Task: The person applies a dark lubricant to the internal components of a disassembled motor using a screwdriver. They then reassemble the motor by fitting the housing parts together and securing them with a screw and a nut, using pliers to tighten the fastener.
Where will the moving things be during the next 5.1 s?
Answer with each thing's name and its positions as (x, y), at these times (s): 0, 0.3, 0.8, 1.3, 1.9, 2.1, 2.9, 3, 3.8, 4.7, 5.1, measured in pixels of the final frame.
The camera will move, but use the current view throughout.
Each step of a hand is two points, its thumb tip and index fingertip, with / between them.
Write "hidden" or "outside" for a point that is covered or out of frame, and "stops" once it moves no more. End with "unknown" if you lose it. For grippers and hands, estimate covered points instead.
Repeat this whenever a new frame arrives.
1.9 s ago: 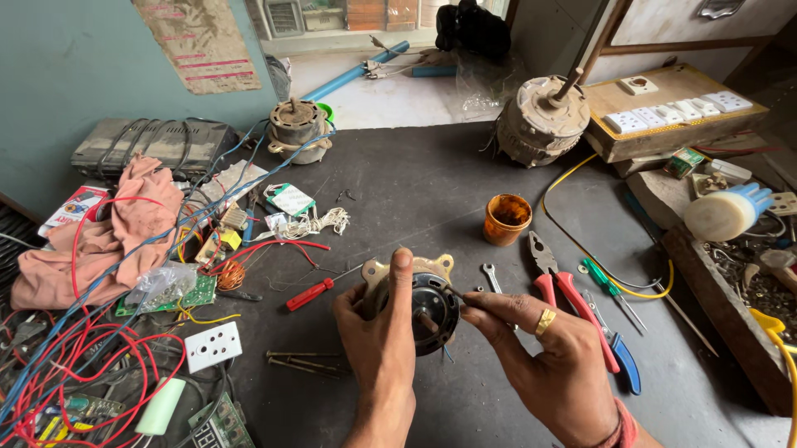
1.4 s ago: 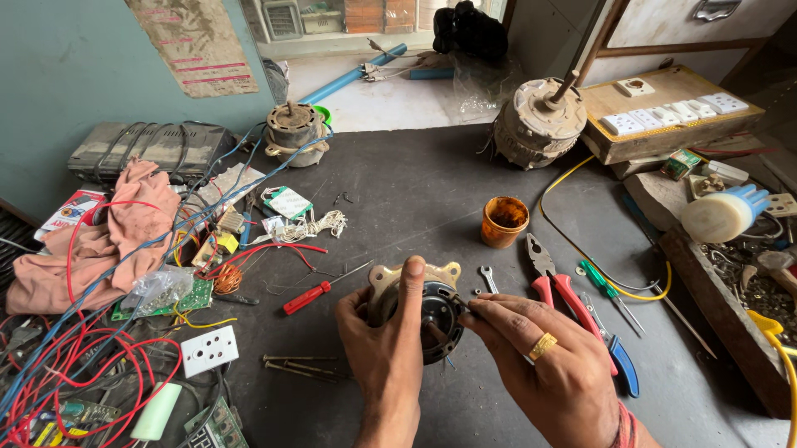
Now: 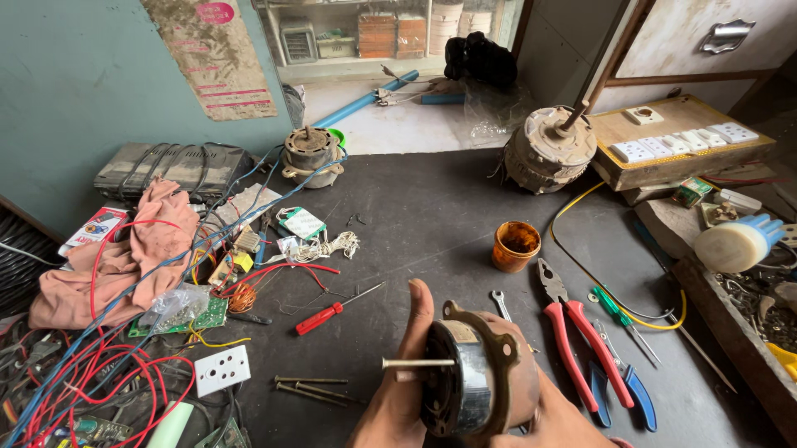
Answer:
small black and rust-brown motor: (479, 373) (485, 373) (498, 360) (503, 355) (499, 362) (501, 355) (482, 357) (472, 359) (449, 346) (431, 339) (430, 338)
long thin metal bolt: (418, 363) (423, 338) (449, 313) (448, 315) hidden hidden hidden hidden hidden (472, 340) (472, 339)
left hand: (409, 291)/(476, 339) (409, 302)/(468, 357) (441, 303)/(441, 283) (433, 303)/(432, 283) (457, 316)/(449, 316) (450, 319)/(448, 324) (451, 330)/(441, 332) (440, 327)/(436, 331) (481, 350)/(421, 319) (472, 348)/(395, 302) (471, 353)/(393, 305)
right hand: (480, 438)/(477, 319) (487, 426)/(479, 323) (498, 375)/(502, 323) (482, 383)/(499, 328) (473, 387)/(493, 327) (464, 388)/(508, 317) (462, 402)/(506, 301) (476, 396)/(497, 306) (468, 392)/(478, 298) (512, 368)/(505, 349) (500, 347)/(487, 331)

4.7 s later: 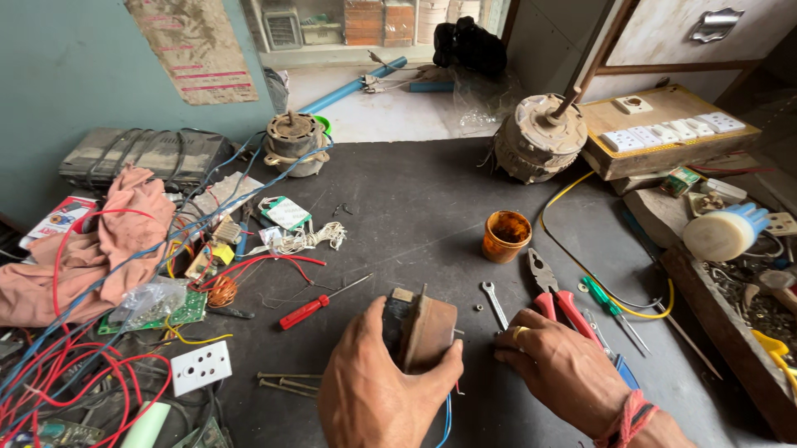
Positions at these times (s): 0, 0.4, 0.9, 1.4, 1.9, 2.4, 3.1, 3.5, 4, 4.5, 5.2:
left hand: (460, 341)/(381, 294) (459, 345)/(379, 297) (463, 352)/(376, 294) (465, 357)/(380, 292) (462, 363)/(386, 290) (468, 366)/(389, 292) stops
right hand: (500, 359)/(493, 340) (488, 339)/(475, 322) (480, 346)/(470, 332) (479, 338)/(470, 328) (504, 308)/(487, 361) (525, 290)/(483, 348) (479, 338)/(473, 339) (486, 344)/(478, 325) (481, 340)/(476, 331) (519, 290)/(483, 352) (521, 288)/(484, 350)

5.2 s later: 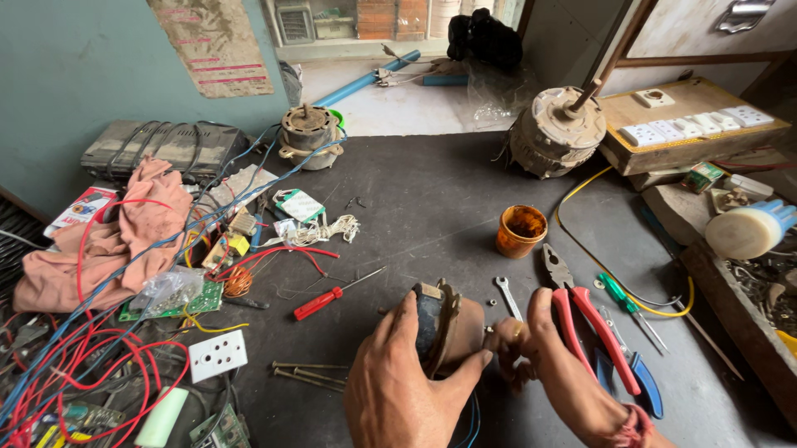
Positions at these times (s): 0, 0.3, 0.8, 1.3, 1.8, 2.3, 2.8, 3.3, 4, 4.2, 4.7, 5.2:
small black and rust-brown motor: (447, 327) (447, 328) (447, 327) (450, 327) (451, 328) (450, 328) (447, 327) (451, 326) (453, 327) (454, 327) (455, 324) (462, 320)
left hand: (485, 358)/(407, 285) (483, 360)/(406, 284) (479, 361)/(404, 285) (478, 362)/(404, 288) (480, 363)/(407, 286) (483, 365)/(408, 288) (484, 370)/(406, 291) (489, 368)/(409, 291) (493, 369)/(415, 290) (492, 369)/(415, 289) (494, 356)/(416, 287) (500, 357)/(422, 281)
right hand: (539, 284)/(499, 346) (534, 290)/(497, 340) (506, 327)/(489, 328) (505, 326)/(488, 333) (501, 328)/(486, 338) (498, 334)/(490, 340) (501, 347)/(487, 327) (499, 348)/(489, 327) (501, 348)/(489, 331) (502, 351)/(491, 329) (507, 341)/(495, 323) (505, 338)/(493, 329)

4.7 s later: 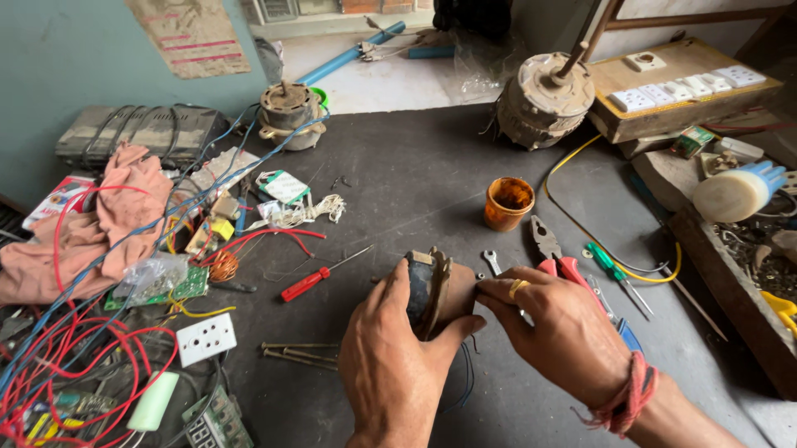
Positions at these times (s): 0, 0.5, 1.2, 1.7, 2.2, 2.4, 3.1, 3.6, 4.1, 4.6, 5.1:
small black and rust-brown motor: (438, 292) (446, 288) (442, 289) (442, 288) (440, 291) (438, 290) (413, 278) (419, 281) (424, 286) stops
small metal nut: hidden hidden hidden hidden (481, 299) (478, 299) (448, 284) (456, 295) (466, 299) stops
red-handled pliers: (557, 263) (557, 263) (557, 263) (557, 263) (557, 263) (565, 259) (522, 351) (521, 347) (533, 353) (522, 360) (585, 328)
left hand: (478, 323)/(398, 257) (484, 324)/(405, 251) (482, 324)/(402, 253) (486, 321)/(400, 252) (473, 321)/(402, 247) (463, 319)/(398, 246) (438, 305)/(387, 245) (441, 312)/(391, 246) (443, 313)/(400, 256) (443, 316)/(406, 256) (447, 316)/(395, 247)
right hand: (492, 308)/(480, 291) (490, 305)/(478, 297) (496, 305)/(482, 285) (494, 311)/(484, 291) (546, 330)/(588, 258) (559, 324)/(596, 260) (550, 374)/(543, 373) (543, 367)/(541, 371) (540, 372)/(541, 342) (562, 395)/(535, 382) (591, 366)/(598, 313)

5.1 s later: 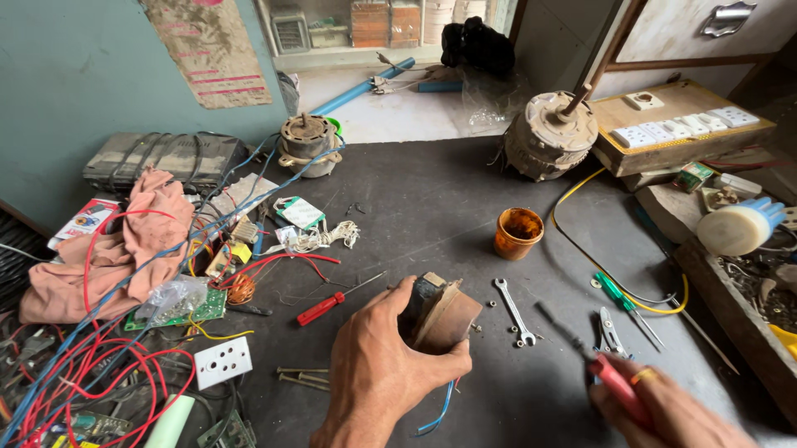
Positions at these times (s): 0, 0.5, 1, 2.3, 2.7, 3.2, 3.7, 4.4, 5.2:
small black and rust-brown motor: (441, 314) (452, 320) (451, 318) (458, 323) (459, 321) (458, 321) (447, 311) stops
long thin metal bolt: hidden (485, 330) hidden hidden hidden hidden (485, 315) stops
small metal nut: (478, 327) (489, 331) hidden hidden hidden hidden (493, 320) (490, 313) (488, 312)
red-handled pliers: (594, 361) (584, 318) stops
left hand: (462, 346)/(412, 279) (476, 350)/(417, 278) (477, 351)/(421, 278) (484, 358)/(429, 281) (485, 355)/(426, 279) (484, 355)/(419, 281) (477, 336)/(406, 277) (486, 335)/(405, 276) (479, 337)/(403, 278)
right hand: (601, 400)/(606, 346) (515, 319)/(517, 350) (498, 331)/(490, 338) (503, 343)/(495, 327) (503, 344)/(496, 332) (501, 341)/(496, 337) (504, 334)/(498, 320) (510, 319)/(501, 319) (505, 318)/(491, 312)

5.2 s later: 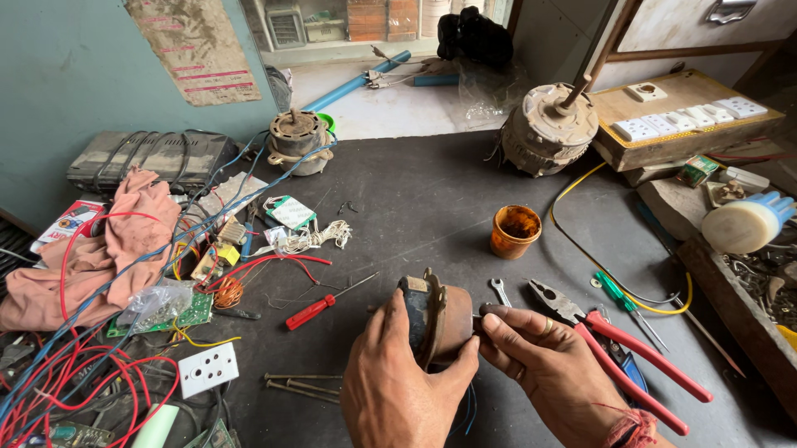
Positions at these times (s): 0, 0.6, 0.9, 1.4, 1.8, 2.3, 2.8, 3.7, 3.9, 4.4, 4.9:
right hand: (501, 324)/(487, 317) (500, 326)/(485, 317) (499, 327)/(483, 317) (495, 324)/(481, 318) (490, 320)/(473, 330) (525, 295)/(491, 318) (487, 322)/(480, 331) (490, 329)/(480, 323) (492, 331)/(484, 322) stops

